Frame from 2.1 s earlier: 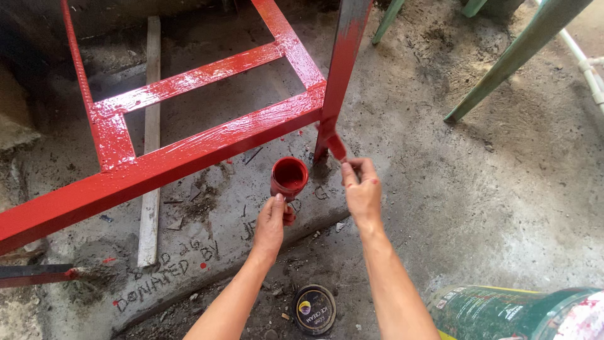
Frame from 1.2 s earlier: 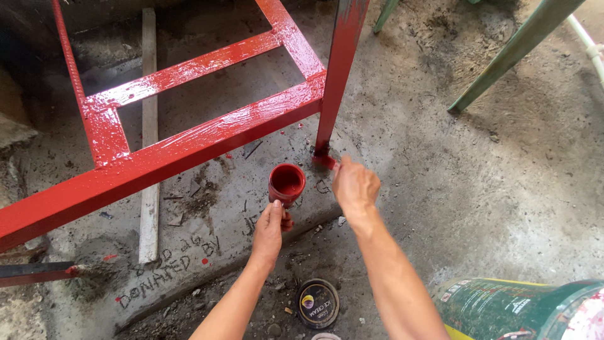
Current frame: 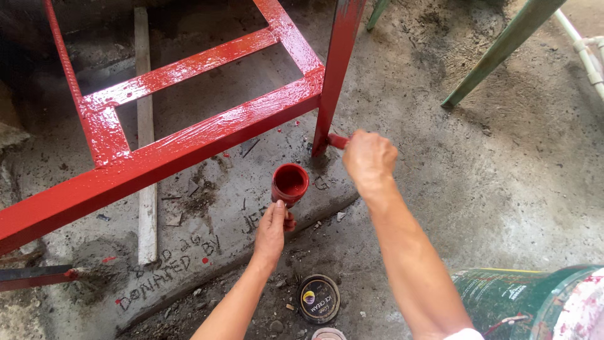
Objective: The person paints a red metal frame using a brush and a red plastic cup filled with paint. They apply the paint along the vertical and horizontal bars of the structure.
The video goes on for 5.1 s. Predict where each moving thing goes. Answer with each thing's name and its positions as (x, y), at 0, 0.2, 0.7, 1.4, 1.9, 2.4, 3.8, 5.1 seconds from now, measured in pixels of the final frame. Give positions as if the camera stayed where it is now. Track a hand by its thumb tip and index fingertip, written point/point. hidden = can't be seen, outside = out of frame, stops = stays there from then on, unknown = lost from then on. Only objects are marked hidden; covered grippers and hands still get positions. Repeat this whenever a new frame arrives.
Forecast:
red plastic paint cup: (290, 184) (291, 185) (287, 182) (283, 179) (268, 186) (273, 187) (273, 186) (279, 189)
paintbrush coated in red paint: (341, 143) (342, 145) (343, 151) (316, 196) (317, 206) (305, 201) (328, 192) (343, 160)
left hand: (278, 203)/(288, 217) (278, 204)/(288, 218) (273, 203)/(284, 215) (269, 200)/(280, 214) (257, 205)/(268, 218) (261, 207)/(270, 222) (262, 205)/(272, 221) (267, 208)/(276, 226)
right hand: (354, 144)/(359, 145) (352, 148)/(363, 149) (349, 148)/(358, 149) (325, 199)/(336, 197) (328, 208)/(337, 204) (311, 202)/(314, 206) (334, 205)/(339, 207) (348, 162)/(349, 169)

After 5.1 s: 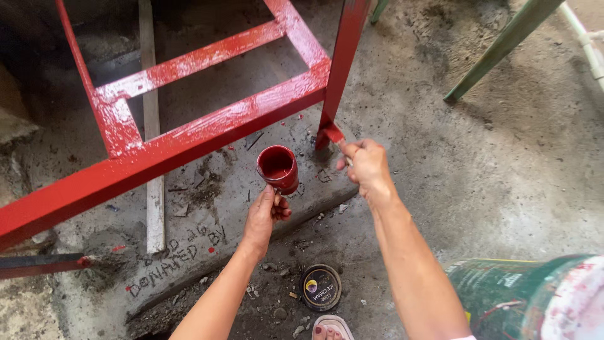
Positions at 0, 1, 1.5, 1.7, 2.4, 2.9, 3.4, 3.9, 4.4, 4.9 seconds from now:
red plastic paint cup: (277, 169) outside outside outside hidden hidden hidden hidden hidden hidden
paintbrush coated in red paint: (338, 139) outside outside outside hidden hidden hidden hidden hidden hidden
left hand: (267, 188)/(276, 204) outside/(252, 16) outside outside unknown
right hand: (343, 141)/(343, 147) outside outside outside unknown

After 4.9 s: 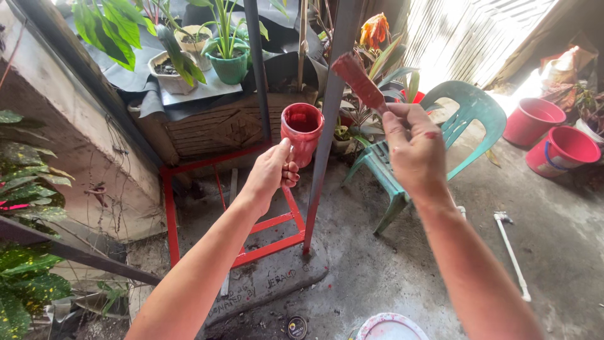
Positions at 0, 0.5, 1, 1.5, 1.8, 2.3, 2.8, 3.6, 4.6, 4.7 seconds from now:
red plastic paint cup: (301, 132) (296, 172) (299, 177) (298, 184) (296, 185) (286, 196) (282, 203) (278, 200) (272, 219) (272, 219)
paintbrush coated in red paint: (367, 92) (346, 128) (342, 145) (340, 154) (350, 107) (325, 176) (320, 164) (321, 99) (310, 185) (307, 198)
left hand: (285, 141)/(293, 159) (283, 181)/(291, 196) (287, 187)/(295, 202) (288, 195)/(296, 208) (285, 196)/(294, 209) (274, 207)/(283, 222) (271, 215)/(275, 229) (266, 213)/(272, 226) (263, 232)/(268, 245) (262, 232)/(268, 244)
right hand: (388, 116)/(383, 114) (356, 150)/(352, 152) (349, 163)/(346, 165) (346, 170)/(345, 174) (357, 135)/(355, 135) (331, 188)/(328, 190) (323, 180)/(319, 181) (324, 113)/(319, 115) (313, 199)/(315, 197) (311, 208)/(313, 207)

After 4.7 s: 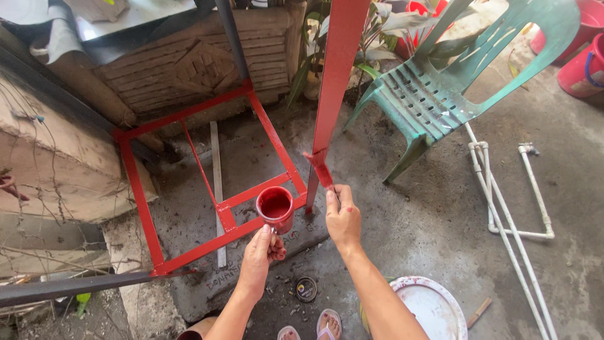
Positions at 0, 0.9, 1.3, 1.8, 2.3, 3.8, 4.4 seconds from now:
red plastic paint cup: (276, 209) (266, 217) (266, 226) (277, 245) (281, 268) (273, 273) (273, 277)
paintbrush coated in red paint: (323, 174) (322, 184) (306, 172) (338, 202) (327, 223) (314, 242) (314, 248)
left hand: (264, 229)/(274, 244) (254, 236)/(262, 253) (254, 247)/(264, 262) (267, 267)/(275, 283) (272, 292)/(284, 304) (264, 294)/(270, 308) (265, 297)/(271, 310)
right hand: (331, 189)/(333, 186) (328, 200)/(326, 201) (312, 186)/(312, 185) (346, 223)/(343, 215) (333, 239)/(334, 232) (318, 255)/(320, 251) (317, 263)/(319, 259)

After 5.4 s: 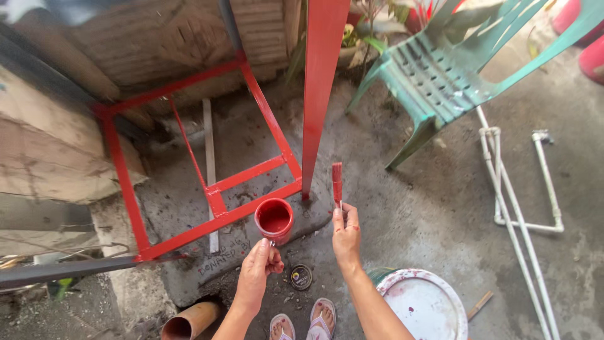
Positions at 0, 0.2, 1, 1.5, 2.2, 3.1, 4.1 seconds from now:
red plastic paint cup: (275, 220) (275, 200) hidden hidden outside (329, 104) (364, 65)
paintbrush coated in red paint: (338, 189) (342, 162) hidden hidden hidden (528, 9) outside
left hand: (262, 243)/(271, 259) (260, 225)/(273, 243) unknown
right hand: (338, 208)/(338, 204) (341, 192)/(343, 184) unknown

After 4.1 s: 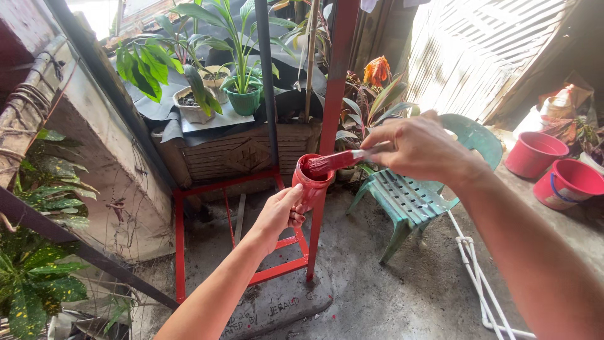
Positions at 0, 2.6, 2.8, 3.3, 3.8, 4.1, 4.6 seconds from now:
red plastic paint cup: (311, 180) outside outside outside outside outside outside
paintbrush coated in red paint: (341, 160) hidden hidden outside outside outside hidden
left hand: (299, 184)/(303, 203) outside outside outside outside outside outside
right hand: (375, 158)/(364, 153) outside outside outside outside outside outside

